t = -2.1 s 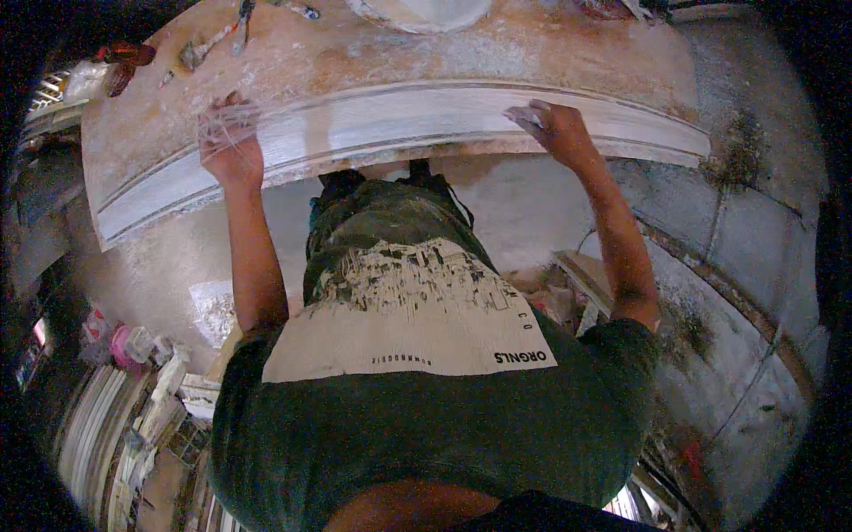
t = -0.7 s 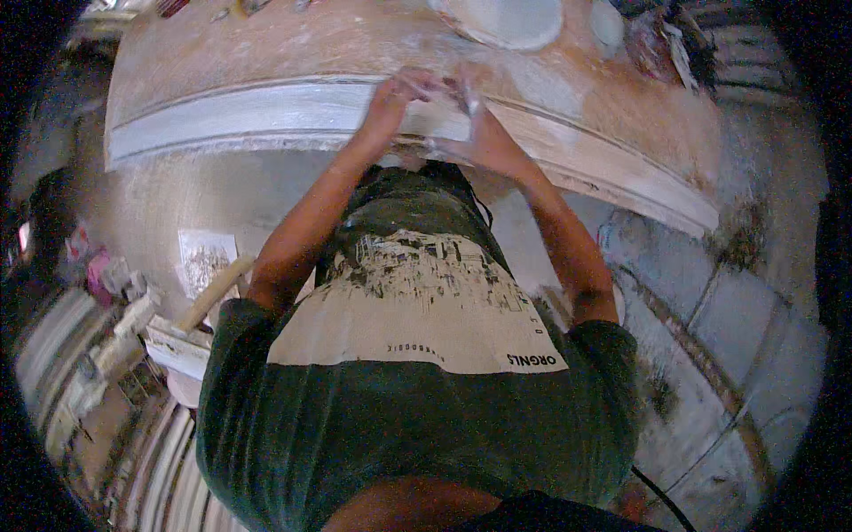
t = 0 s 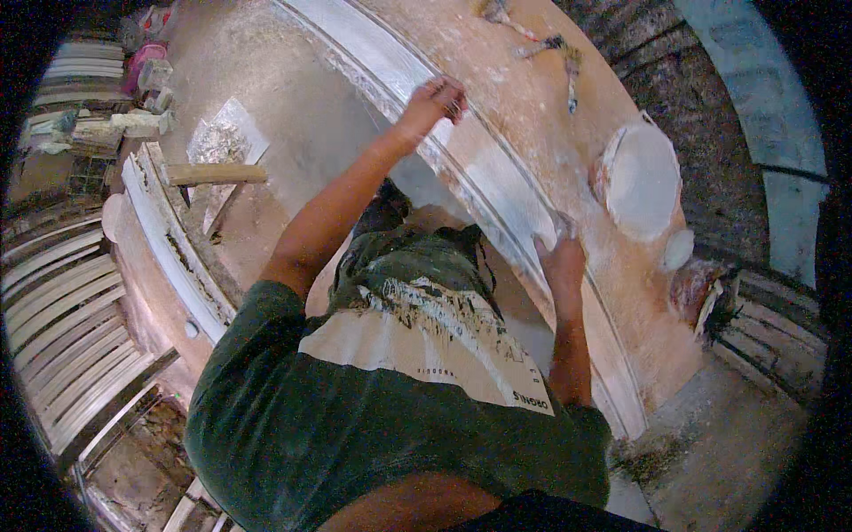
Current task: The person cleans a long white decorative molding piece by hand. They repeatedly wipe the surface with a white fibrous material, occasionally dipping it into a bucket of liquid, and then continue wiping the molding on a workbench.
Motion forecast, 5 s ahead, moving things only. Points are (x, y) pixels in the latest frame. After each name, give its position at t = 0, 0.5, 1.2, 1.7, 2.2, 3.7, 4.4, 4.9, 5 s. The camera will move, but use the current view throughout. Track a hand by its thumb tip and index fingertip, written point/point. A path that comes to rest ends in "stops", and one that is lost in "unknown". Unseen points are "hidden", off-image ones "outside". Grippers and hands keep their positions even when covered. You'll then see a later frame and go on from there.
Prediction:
thin wisp of white fiber strands: (473, 133) (505, 110) outside hidden hidden hidden hidden hidden hidden
thick bundle of long white fibers: hidden hidden hidden hidden hidden (185, 66) (147, 68) (128, 67) (124, 70)
left hand: (461, 87)/(466, 96) (495, 79)/(495, 84) outside (165, 59)/(171, 63) (120, 67)/(125, 67) (155, 80)/(158, 75) (145, 70)/(141, 81) (136, 66)/(136, 71) (131, 70)/(133, 70)
right hand: (537, 233)/(560, 209) (523, 154)/(545, 133) (407, 1)/outside outside outside (184, 70)/(184, 68) (150, 61)/(147, 67) (122, 64)/(119, 68) (119, 60)/(117, 62)

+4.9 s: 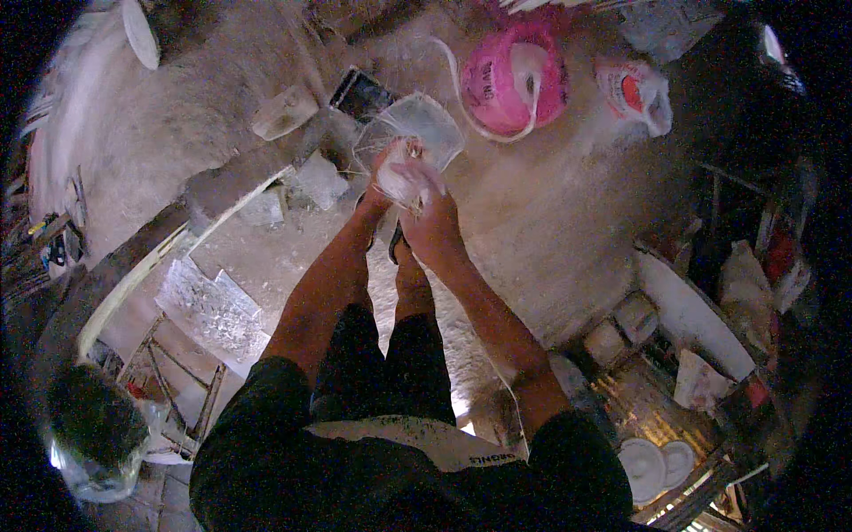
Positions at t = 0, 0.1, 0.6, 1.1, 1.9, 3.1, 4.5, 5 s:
thick bundle of long white fibers: (403, 173) (400, 162) (435, 117) (172, 438) (226, 519) outside (242, 524) (249, 523)
left hand: (414, 165)/(409, 139) (407, 146)/(411, 139) (415, 104)/(485, 111) (158, 496)/(167, 498) (230, 528)/(229, 526) outside (258, 530)/(256, 528) outside
right hand: (411, 202)/(409, 166) (436, 207)/(451, 167) (506, 118)/(506, 94) (221, 369)/(217, 336) (188, 505)/(185, 496) outside (222, 500)/(223, 498) (219, 493)/(223, 496)

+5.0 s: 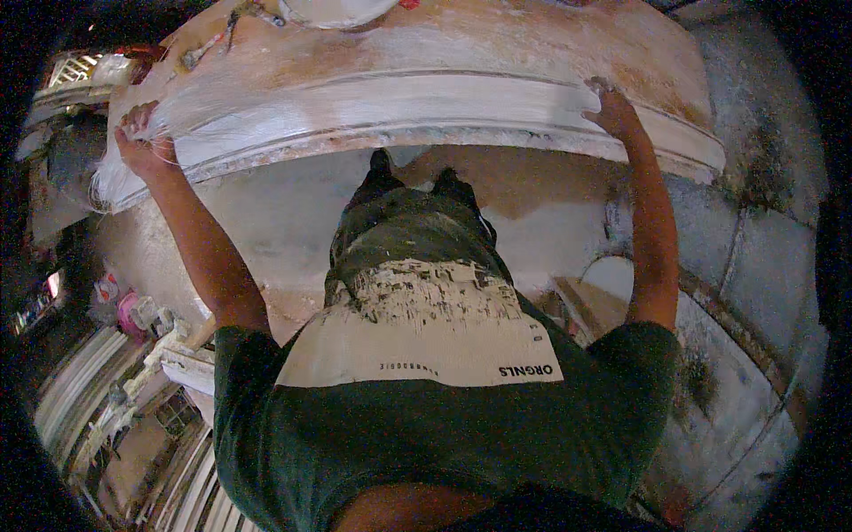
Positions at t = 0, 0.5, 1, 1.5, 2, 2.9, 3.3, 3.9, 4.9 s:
thick bundle of long white fibers: (166, 133) (110, 96) (157, 119) (176, 85) (168, 147) (336, 102) (401, 114) (331, 184) (291, 215)
left hand: (118, 131)/(125, 131) (63, 124)/(73, 112) (120, 131)/(125, 132) (120, 107)/(125, 114) (134, 125)/(141, 116) (271, 73)/(272, 64) (348, 68)/(342, 93) (275, 174)/(279, 188) (240, 213)/(246, 222)
right hand: (582, 106)/(585, 81) (291, 101)/(293, 72) (499, 87)/(502, 81) (597, 116)/(592, 114) (684, 149)/(681, 145) (720, 164)/(723, 158) (661, 114)/(660, 102) (647, 121)/(647, 113) (606, 106)/(609, 103)

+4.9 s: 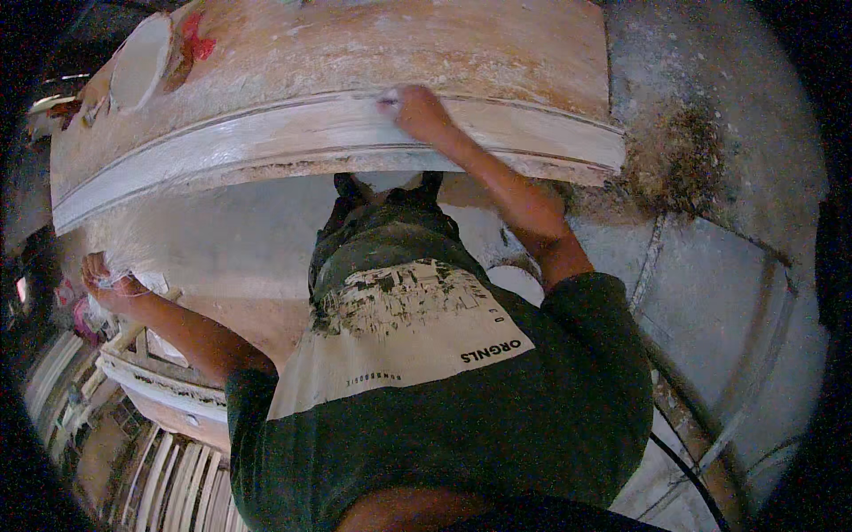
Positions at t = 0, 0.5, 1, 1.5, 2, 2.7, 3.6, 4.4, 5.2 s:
thick bundle of long white fibers: (115, 273) (113, 272) (126, 243) (189, 125) (178, 152) (233, 124) (142, 176) (87, 197) (76, 208)
left hand: (87, 280)/(93, 283) (83, 284)/(92, 286) (89, 251)/(97, 257) (110, 124)/(120, 131) (129, 143)/(138, 142) (168, 96)/(188, 94) (95, 176)/(107, 161) (59, 190)/(64, 187) (50, 207)/(55, 204)
right hand: (384, 105)/(400, 97) (378, 85)/(401, 73) (280, 120)/(287, 110) (374, 119)/(362, 101) (589, 142)/(594, 131) (456, 116)/(442, 121) (629, 139)/(636, 140) (296, 136)/(295, 117) (282, 159)/(272, 135)

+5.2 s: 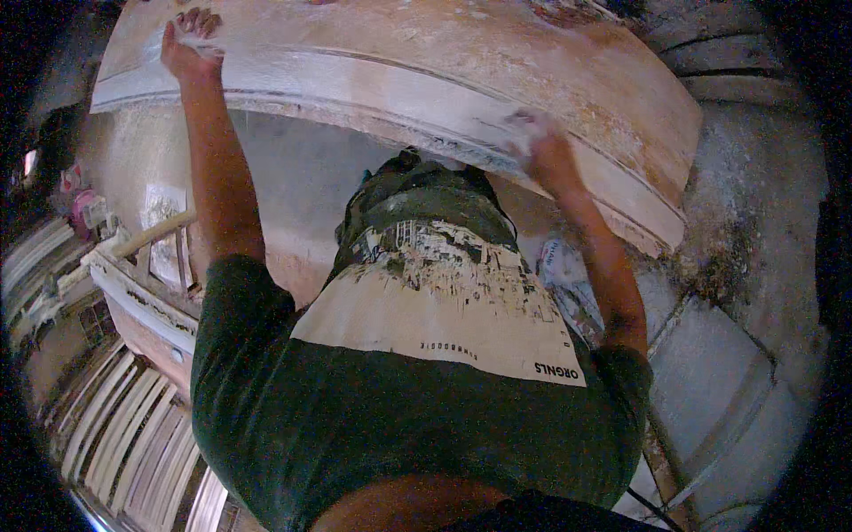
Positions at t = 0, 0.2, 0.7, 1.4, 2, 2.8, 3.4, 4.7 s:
thick bundle of long white fibers: (208, 48) (218, 40) (210, 84) (226, 70) (226, 90) (308, 41) (267, 47) (387, 19)
left hand: (172, 24)/(182, 24) (175, 19)/(189, 15) (159, 80)/(168, 83) (173, 63)/(182, 65) (172, 76)/(182, 79) outside/(263, 5) (221, 11)/(237, 14) outside
right hand: (509, 147)/(508, 120) (428, 146)/(412, 132) (495, 107)/(485, 94) (445, 139)/(444, 127) (483, 94)/(485, 67) (542, 142)/(536, 130) (564, 139)/(568, 113) (603, 167)/(599, 156)

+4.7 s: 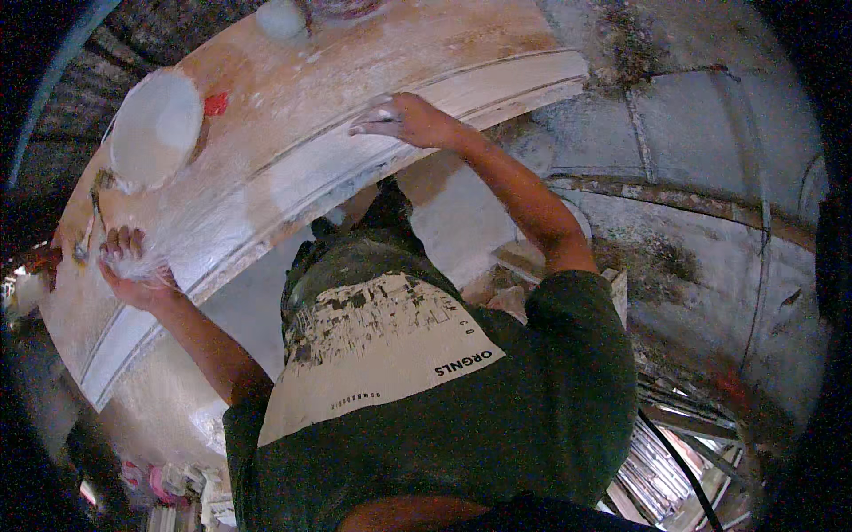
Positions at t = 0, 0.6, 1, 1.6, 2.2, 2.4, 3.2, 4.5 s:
thick bundle of long white fibers: (153, 258) (215, 183) (243, 132) hidden hidden hidden (69, 443) (154, 499)
left hand: (102, 254)/(109, 249) (160, 164)/(173, 149) (100, 109)/(129, 91) unknown
right hand: (366, 132)/(360, 125) (450, 90)/(429, 51) (380, 98)/(359, 88) (281, 49)/(286, 48) (170, 168)/(180, 148) (102, 248)/(111, 232) (94, 275)/(88, 267) (70, 397)/(67, 396)

